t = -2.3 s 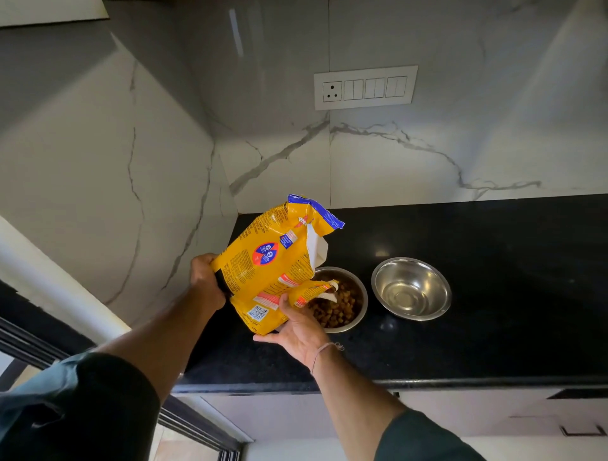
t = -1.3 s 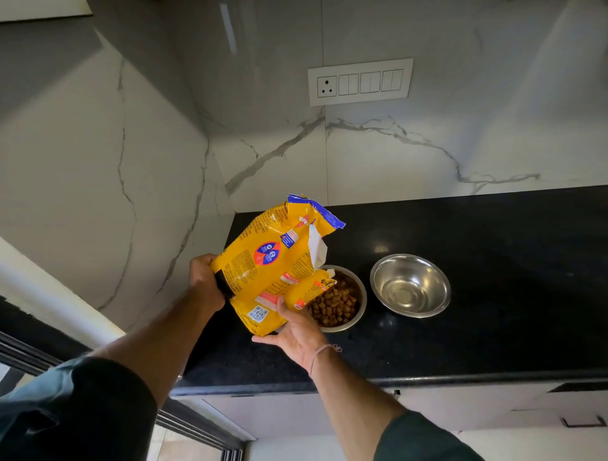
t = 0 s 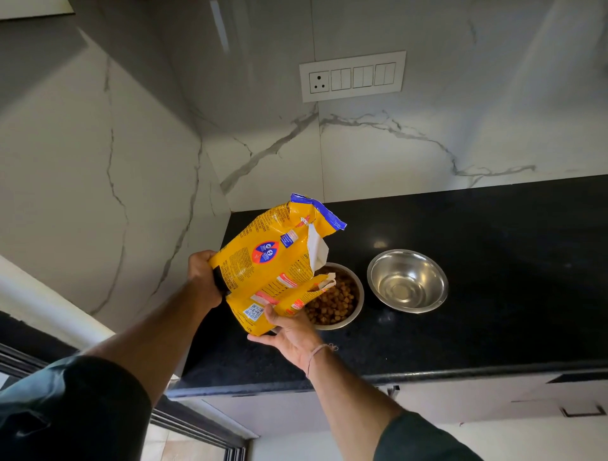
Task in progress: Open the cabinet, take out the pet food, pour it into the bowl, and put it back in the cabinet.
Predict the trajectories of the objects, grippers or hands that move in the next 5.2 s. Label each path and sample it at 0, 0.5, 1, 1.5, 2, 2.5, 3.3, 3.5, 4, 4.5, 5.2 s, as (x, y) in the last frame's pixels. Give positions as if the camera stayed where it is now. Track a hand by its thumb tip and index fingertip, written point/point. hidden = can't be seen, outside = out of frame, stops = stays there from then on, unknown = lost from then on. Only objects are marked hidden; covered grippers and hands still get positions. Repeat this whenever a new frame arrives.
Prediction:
right hand: (258, 308)/(264, 287) (261, 305)/(263, 286) (270, 294)/(267, 280) (271, 295)/(270, 282) (275, 294)/(271, 282) (273, 296)/(270, 282) (270, 296)/(269, 283) (270, 296)/(267, 284) (271, 296)/(269, 284) (288, 286)/(271, 286) (296, 280)/(272, 284)

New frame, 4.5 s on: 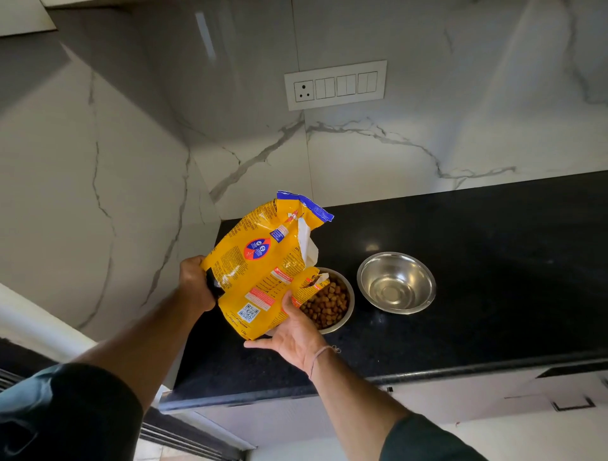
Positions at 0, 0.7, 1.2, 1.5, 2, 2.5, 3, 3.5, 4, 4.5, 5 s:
yellow pet food bag: (264, 265) (265, 264) (261, 265) (259, 266) (249, 270) (246, 251) (256, 143) outside outside outside outside
left hand: (206, 261)/(209, 271) (207, 260)/(210, 271) (204, 265)/(203, 274) (202, 269)/(202, 277) (196, 279)/(212, 278) (197, 270)/(220, 258) (202, 187)/(224, 173) outside outside outside outside
right hand: (278, 292)/(262, 293) (286, 286)/(262, 291) (271, 293)/(264, 289) (266, 299)/(263, 291) (255, 307)/(261, 287) (266, 287)/(270, 262) (283, 172)/(289, 158) outside outside outside outside

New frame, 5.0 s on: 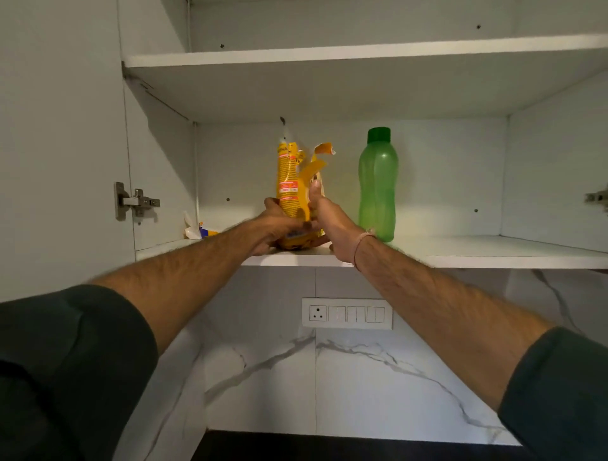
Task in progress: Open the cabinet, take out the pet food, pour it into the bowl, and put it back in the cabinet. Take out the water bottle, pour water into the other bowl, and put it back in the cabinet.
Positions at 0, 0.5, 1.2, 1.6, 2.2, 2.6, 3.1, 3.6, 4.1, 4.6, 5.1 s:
green plastic water bottle: (378, 187) (378, 187) (378, 187) (378, 187) (377, 186) (374, 183) (365, 196) (405, 357) outside outside outside
green bottle cap: (379, 135) (379, 135) (379, 135) (379, 135) (377, 133) (374, 116) (360, 101) (393, 257) (452, 389) (434, 444) (435, 438)
left hand: (320, 225)/(284, 205) (278, 232)/(266, 208) (275, 229)/(267, 213) (280, 220)/(255, 205) (297, 213)/(286, 202) (313, 217)/(305, 207) (349, 159)/(324, 170) (439, 279)/(394, 257) (489, 422)/(451, 382) outside/(432, 429) (446, 457)/(436, 435)
right hand: (314, 178)/(306, 201) (330, 217)/(342, 219) (322, 233)/(333, 213) (347, 211)/(355, 202) (355, 205)/(391, 193) (351, 204)/(382, 189) (333, 227)/(374, 201) (370, 397)/(406, 339) (437, 458)/(453, 407) outside/(428, 456) outside/(418, 448)

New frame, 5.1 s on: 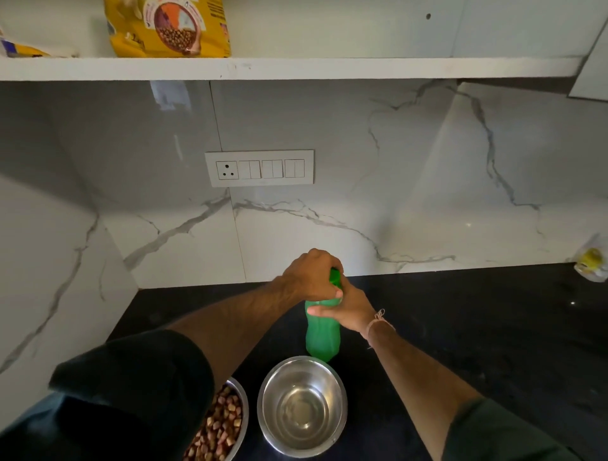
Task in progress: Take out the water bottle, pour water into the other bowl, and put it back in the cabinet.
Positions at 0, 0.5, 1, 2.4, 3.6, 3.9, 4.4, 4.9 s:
green plastic water bottle: (323, 321) (324, 323) (324, 322) (323, 322) (322, 317) (322, 316) (340, 319) (381, 342)
green bottle cap: (332, 277) (333, 280) (333, 277) (332, 281) (274, 335) (276, 333) (273, 339) (273, 339)
left hand: (341, 290)/(338, 274) (321, 290)/(341, 275) (344, 290)/(323, 273) (329, 296)/(342, 267) (278, 346)/(261, 335) (279, 346)/(266, 328) (347, 340)/(331, 297) (399, 353)/(370, 304)
right hand: (308, 312)/(319, 285) (304, 314)/(321, 290) (305, 313)/(322, 290) (305, 312)/(323, 291) (305, 313)/(327, 287) (306, 314)/(327, 288) (326, 319)/(346, 295) (360, 332)/(383, 300)

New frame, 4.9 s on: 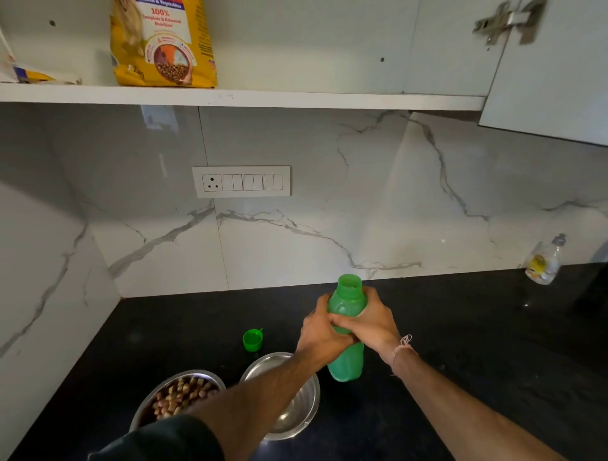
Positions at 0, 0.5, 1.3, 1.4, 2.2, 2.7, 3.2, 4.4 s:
green plastic water bottle: (347, 330) (340, 415) outside outside outside outside outside outside
left hand: (361, 338)/(338, 298) (358, 408)/(326, 372) (327, 447)/(304, 425) (326, 447)/(305, 429) (311, 436)/(300, 428) (312, 426)/(301, 425) (310, 417)/(300, 418) (306, 412)/(295, 418)
right hand: (328, 321)/(349, 294) (327, 443)/(347, 359) outside/(341, 426) outside/(344, 425) outside/(329, 440) outside/(328, 445) outside/(327, 447) outside/(323, 447)

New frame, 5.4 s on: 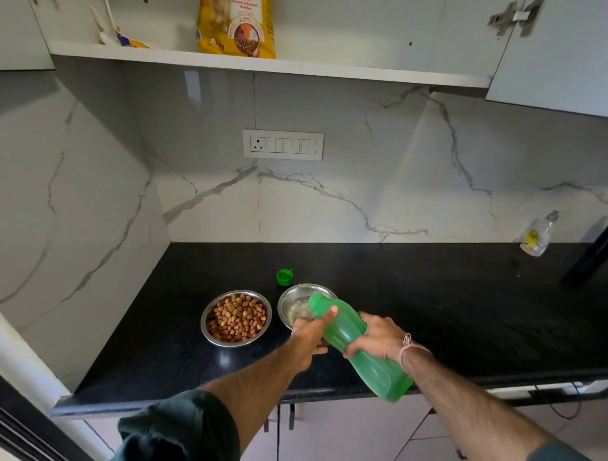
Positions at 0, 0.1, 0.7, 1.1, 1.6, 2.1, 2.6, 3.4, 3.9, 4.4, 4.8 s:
green plastic water bottle: (358, 345) (358, 345) (359, 343) (360, 343) (363, 343) (365, 343) (365, 343) (365, 339) (364, 335) stops
right hand: (343, 357)/(349, 331) (343, 356)/(348, 331) (342, 355)/(348, 332) (345, 354)/(350, 331) (347, 354)/(353, 331) (350, 355)/(355, 333) (350, 354)/(354, 332) (352, 351)/(354, 329) (351, 348)/(354, 326) (350, 344)/(352, 324) (349, 343)/(353, 325)

